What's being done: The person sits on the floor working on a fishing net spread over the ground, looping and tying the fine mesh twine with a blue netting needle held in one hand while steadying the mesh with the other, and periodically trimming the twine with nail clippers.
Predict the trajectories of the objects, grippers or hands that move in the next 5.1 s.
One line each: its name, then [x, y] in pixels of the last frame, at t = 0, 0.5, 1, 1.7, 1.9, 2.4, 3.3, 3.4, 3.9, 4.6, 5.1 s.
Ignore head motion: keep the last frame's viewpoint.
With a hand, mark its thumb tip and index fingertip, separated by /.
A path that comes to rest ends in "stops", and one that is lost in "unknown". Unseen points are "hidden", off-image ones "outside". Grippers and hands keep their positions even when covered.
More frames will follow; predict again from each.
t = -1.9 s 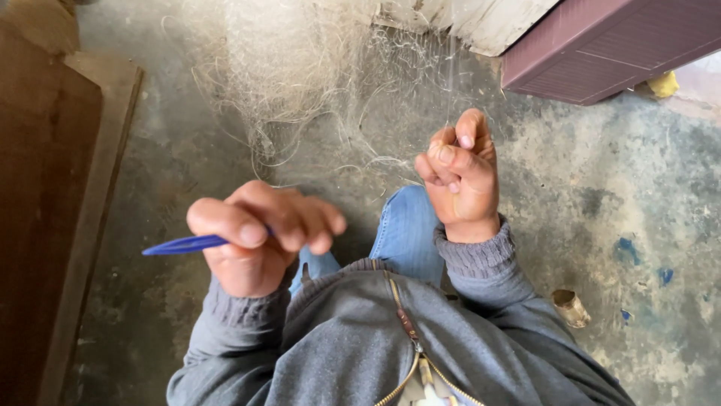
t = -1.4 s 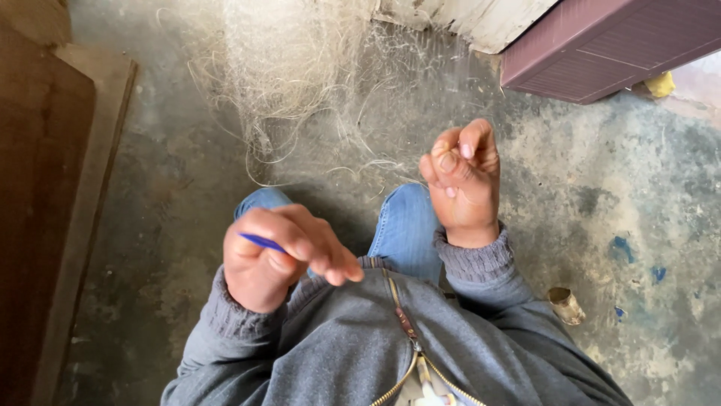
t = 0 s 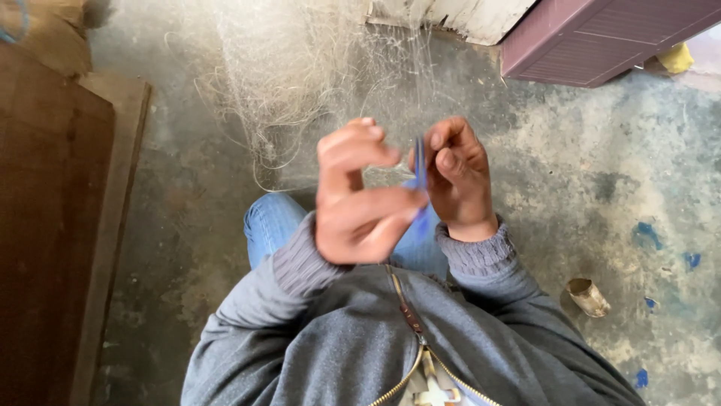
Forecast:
blue netting needle: [420, 189] [201, 268] [275, 383] [487, 319] [494, 351] stops
metal nail clippers: hidden hidden hidden hidden hidden hidden [392, 189] [391, 178] [445, 182] [444, 208] [381, 130]
translucent white fishing net: [293, 65] [303, 66] [315, 66] [315, 70] [330, 60] [308, 70] [290, 71] [291, 70] [297, 65] [298, 64] [287, 73]
left hand: [411, 215]/[428, 200] [186, 280]/[180, 260] [312, 361]/[277, 352] outside [484, 328]/[471, 321] [514, 327]/[526, 332] [378, 198]/[380, 190] [381, 189]/[378, 181] [425, 186]/[431, 163] [438, 200]/[447, 187] [392, 156]/[370, 95]
right hand: [446, 150]/[440, 142] [434, 149]/[461, 135] [441, 136]/[469, 129] [457, 151]/[490, 137] [453, 151]/[484, 139] [441, 153]/[484, 140] [498, 152]/[490, 137] [498, 158]/[485, 141] [519, 157]/[487, 140] [518, 146]/[486, 140] [472, 141]/[503, 136]

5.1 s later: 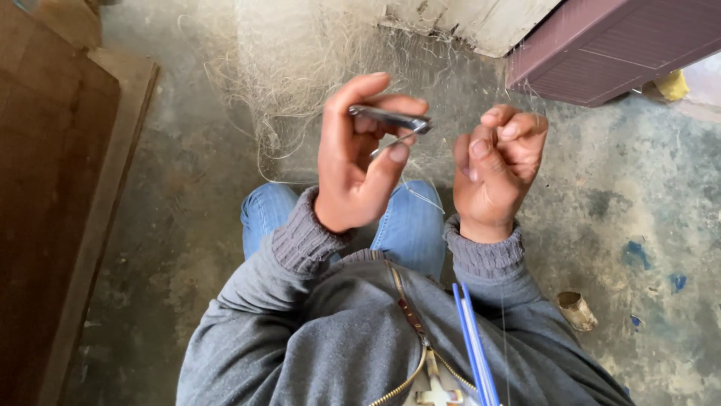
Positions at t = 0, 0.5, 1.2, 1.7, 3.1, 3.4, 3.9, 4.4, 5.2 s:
blue netting needle: [475, 347] [475, 347] [475, 347] [475, 347] [429, 319] [400, 216] [421, 112] [430, 134] [395, 217]
metal nail clippers: [392, 120] [429, 119] [435, 124] [438, 126] [395, 256] [386, 212] hidden hidden hidden
translucent white fishing net: [302, 59] [307, 58] [312, 55] [318, 54] [321, 41] [327, 5] outside outside [278, 16]
left hand: [401, 145]/[384, 84] [426, 128]/[417, 106] [430, 145]/[423, 95] [428, 145]/[421, 103] [456, 281]/[458, 264] [422, 196]/[433, 186] [451, 58]/[470, 62] [439, 84]/[465, 86] [378, 229]/[405, 213]
right hand: [478, 141]/[508, 139] [475, 140]/[506, 138] [465, 142]/[495, 141] [464, 142]/[493, 143] [516, 120]/[516, 118] [541, 80]/[541, 76] [512, 32]/[505, 37] [509, 23]/[506, 18] [395, 143]/[394, 145]

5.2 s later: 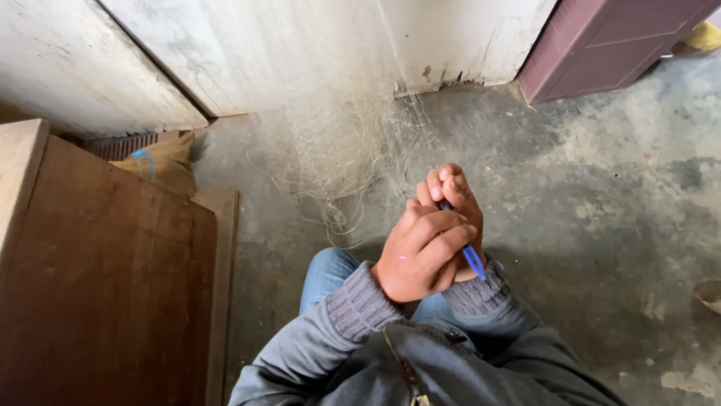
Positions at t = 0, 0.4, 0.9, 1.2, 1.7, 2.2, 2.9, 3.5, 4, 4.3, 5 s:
blue netting needle: [463, 241] [462, 237] [489, 210] [495, 207] [495, 203] [454, 218] [337, 173] [346, 144] [320, 166] [296, 168] [347, 167]
translucent white fishing net: [327, 113] [316, 110] [313, 105] [310, 112] [305, 120] [300, 113] [300, 123] [283, 126] [281, 121] [280, 123] [336, 83]
left hand: [460, 250]/[479, 229] [459, 245]/[470, 228] [377, 328]/[388, 302] [368, 325]/[363, 323] [508, 373]/[524, 375] [502, 384]/[512, 390] [336, 172]/[369, 178] [369, 148]/[366, 150] [323, 166]/[327, 168] [307, 170]/[310, 168] [370, 166]/[371, 169]
right hand: [443, 178]/[443, 180] [453, 165]/[453, 175] [478, 150]/[480, 154] [488, 144]/[489, 144] [479, 143]/[485, 147] [444, 160]/[447, 166] [463, 164]/[457, 163] [456, 172]/[444, 165] [470, 149]/[457, 153] [445, 157]/[437, 163] [475, 130]/[471, 138]

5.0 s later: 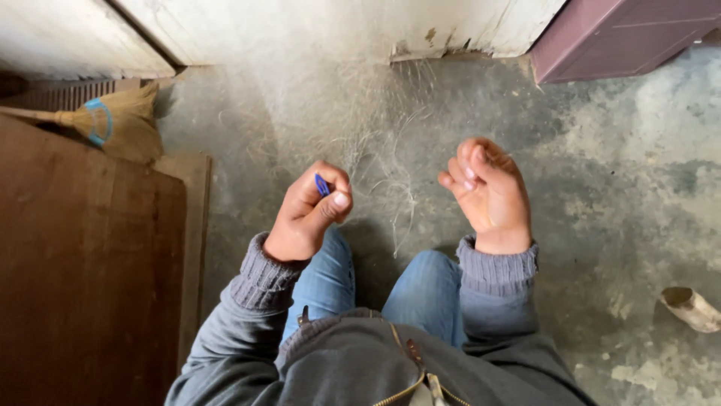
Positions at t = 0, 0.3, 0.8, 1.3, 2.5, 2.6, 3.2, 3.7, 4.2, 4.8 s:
blue netting needle: [323, 188] [394, 155] [529, 126] [435, 178] [139, 251] [211, 250] [429, 237] outside outside [402, 262]
translucent white fishing net: [310, 90] [339, 34] outside [408, 18] [239, 80] [243, 81] [251, 95] [270, 105] [279, 105] [263, 106]
left hand: [347, 195]/[349, 195] [422, 162]/[419, 163] [563, 140]/[553, 144] [475, 181]/[472, 183] [136, 259]/[144, 252] [204, 259]/[219, 237] [408, 226]/[410, 226] outside outside [389, 269]/[417, 263]
right hand: [475, 151]/[469, 158] [615, 117]/[598, 146] outside outside/[712, 173] [507, 285]/[492, 285] [519, 280]/[501, 282] [562, 289]/[534, 284] [575, 265]/[560, 271] [500, 234]/[539, 246] [528, 329]/[514, 274]

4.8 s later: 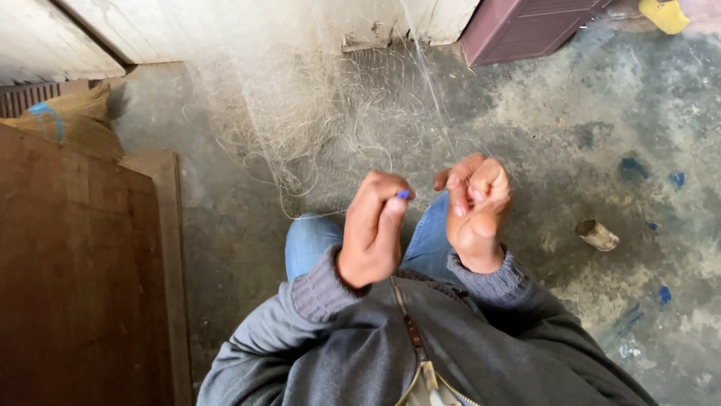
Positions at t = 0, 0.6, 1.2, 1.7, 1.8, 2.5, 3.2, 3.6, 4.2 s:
blue netting needle: [402, 195] [426, 191] [410, 200] [426, 302] [425, 300] [433, 315] [455, 312] [537, 300] [370, 159]
left hand: [394, 200]/[412, 197] [425, 194]/[429, 188] [415, 211]/[405, 182] [441, 322]/[444, 320] [437, 319]/[442, 315] [426, 307]/[443, 303] [455, 309]/[468, 307] [522, 306]/[539, 290] [362, 160]/[361, 148]
right hand: [493, 226]/[480, 204] [473, 254]/[464, 216] [499, 221]/[456, 213] [493, 183]/[473, 199] [501, 183]/[478, 199] [493, 195]/[469, 207] [474, 206]/[465, 203] [427, 191]/[459, 190] [441, 164]/[464, 167]

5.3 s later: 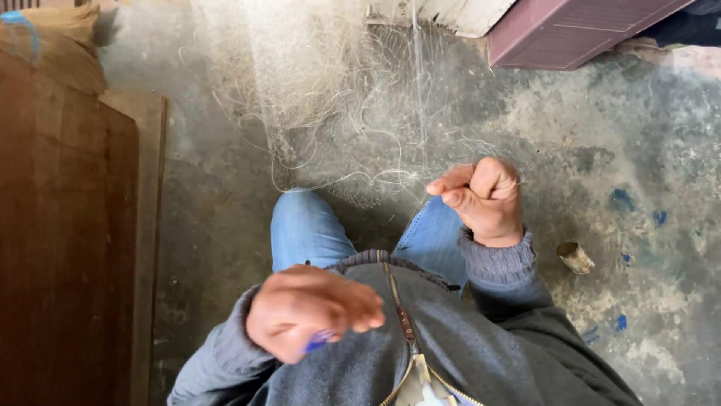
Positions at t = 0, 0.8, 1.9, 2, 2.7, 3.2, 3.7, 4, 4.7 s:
blue netting needle: [317, 342] [388, 156] [417, 268] [402, 195] [405, 132] [392, 150] [445, 104] [401, 130] [372, 142]
translucent white fishing net: [291, 68] [294, 64] [298, 68] [301, 64] [309, 56] [322, 51] [326, 59] [340, 55] [359, 65]
left hand: [324, 316]/[343, 332] [372, 163]/[391, 150] [420, 266]/[434, 267] [413, 203]/[419, 203] [433, 136]/[437, 129] [419, 152]/[426, 151] [481, 112]/[474, 119] [420, 139]/[431, 153] [384, 145]/[397, 146]
right hand: [446, 198]/[482, 200] [466, 160]/[496, 181] [544, 159]/[527, 179] [567, 160]/[547, 180] [577, 185]/[572, 181] [583, 183]/[577, 187] [547, 214]/[547, 216] [567, 191]/[594, 197] [533, 187]/[547, 161]

